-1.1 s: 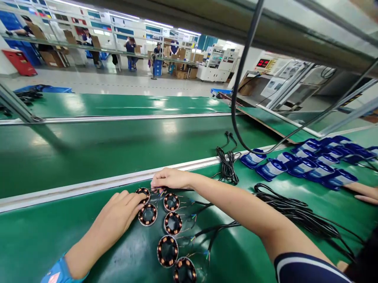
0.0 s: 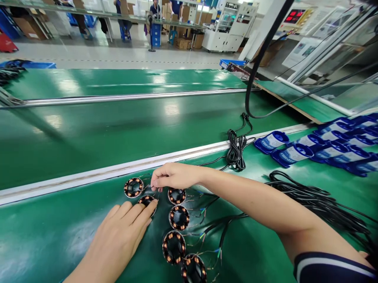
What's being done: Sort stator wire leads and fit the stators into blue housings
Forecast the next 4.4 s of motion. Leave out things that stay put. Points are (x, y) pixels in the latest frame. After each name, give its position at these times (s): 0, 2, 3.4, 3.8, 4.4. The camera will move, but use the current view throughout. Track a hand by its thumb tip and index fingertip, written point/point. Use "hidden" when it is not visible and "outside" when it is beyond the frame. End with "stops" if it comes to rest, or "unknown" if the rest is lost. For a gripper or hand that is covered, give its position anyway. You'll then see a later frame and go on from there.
copper-wound stator: (194, 269) hidden (192, 281) outside outside
copper-wound stator: (148, 205) (140, 203) stops
right hand: (154, 186)/(154, 192) (280, 143)/(289, 131) outside outside outside

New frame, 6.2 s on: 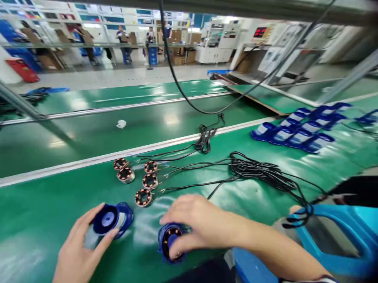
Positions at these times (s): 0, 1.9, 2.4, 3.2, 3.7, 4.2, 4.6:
copper-wound stator: (173, 240) hidden hidden (177, 250) stops
copper-wound stator: (143, 197) (173, 200) (198, 216) stops
copper-wound stator: (149, 182) (149, 182) (149, 182) (151, 182) (152, 182) (162, 164) (173, 173)
blue plastic housing: (113, 219) (172, 202) (195, 218) stops
blue plastic housing: hidden hidden (267, 128) (141, 189) (108, 246) (149, 195) (172, 178)
blue plastic housing: hidden hidden hidden (156, 159) (110, 198) stops
right hand: (165, 254)/(160, 220) (166, 222)/(169, 189) (261, 125)/(269, 117) (165, 185)/(160, 178) (156, 193)/(146, 184) (172, 170)/(165, 166) (182, 176)/(176, 173)

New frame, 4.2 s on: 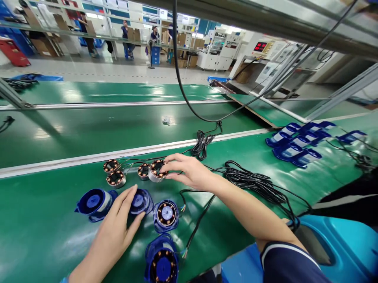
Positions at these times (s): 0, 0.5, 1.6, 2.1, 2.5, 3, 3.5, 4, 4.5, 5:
copper-wound stator: (164, 267) (164, 267) (164, 267) (164, 267) (164, 267) (164, 267) (164, 267) (164, 267) (174, 281) (169, 190)
copper-wound stator: (157, 170) (168, 180) (166, 203) stops
copper-wound stator: (144, 171) (144, 171) (144, 171) (152, 162) (162, 170) (166, 163) (161, 171) (186, 163) stops
blue plastic housing: (162, 260) (162, 260) (162, 260) (162, 260) (162, 260) (162, 260) (162, 260) (162, 260) (173, 271) (167, 193)
blue plastic housing: (140, 202) (166, 184) (165, 206) stops
blue plastic housing: (96, 204) (96, 204) (96, 204) (140, 186) (160, 176) (162, 168) (161, 174) (186, 167) stops
bundle of black power cords: (255, 183) (255, 183) (255, 183) (255, 183) (255, 183) (255, 183) (255, 183) (254, 180) (350, 173) (367, 181)
left hand: (142, 211)/(136, 186) (169, 191)/(157, 159) (98, 215)/(88, 190) (143, 193)/(133, 167) (162, 182)/(149, 152) (136, 185)/(121, 164) (133, 235)/(120, 192) (167, 262)/(149, 211) (170, 277)/(178, 250) (188, 230)/(166, 192)
right hand: (167, 178)/(161, 172) (177, 184)/(171, 180) (170, 223)/(158, 194) (157, 168)/(152, 163) (169, 175)/(163, 172) (159, 177)/(160, 156) (165, 183)/(162, 157) (262, 190)/(258, 174) (331, 180)/(336, 177) (349, 191)/(348, 177)

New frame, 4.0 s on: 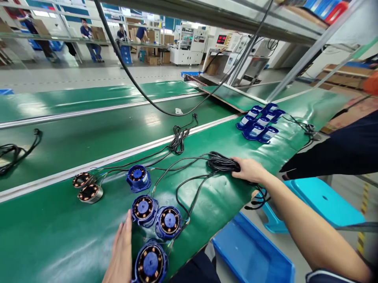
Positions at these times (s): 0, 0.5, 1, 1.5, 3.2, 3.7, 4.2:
copper-wound stator: (150, 263) outside (145, 194) (187, 155) hidden hidden hidden
copper-wound stator: (169, 221) (169, 221) (169, 221) (203, 178) hidden hidden hidden
copper-wound stator: (144, 208) (144, 208) (144, 208) (203, 159) hidden hidden hidden
copper-wound stator: (138, 174) (138, 174) (138, 174) (193, 144) hidden hidden hidden
blue plastic housing: (150, 263) (156, 271) (144, 197) (180, 160) (206, 135) stops
blue plastic housing: (168, 223) (168, 223) (168, 223) (200, 182) (219, 147) stops
blue plastic housing: (145, 211) (145, 211) (145, 211) (201, 163) (219, 133) stops
blue plastic housing: (138, 178) (138, 178) (138, 178) (193, 147) (221, 123) stops
blue plastic housing: hidden hidden hidden hidden hidden (55, 241) outside
bundle of black power cords: (227, 164) (287, 144) (298, 148) (365, 154) (263, 152) (263, 152) hidden
left hand: (155, 264)/(127, 220) (156, 279)/(159, 250) (172, 227)/(141, 196) (203, 188)/(188, 157) (212, 199)/(200, 164) unknown
right hand: (235, 172)/(231, 159) (277, 152)/(281, 149) (289, 159)/(290, 147) (345, 168)/(348, 161) unknown

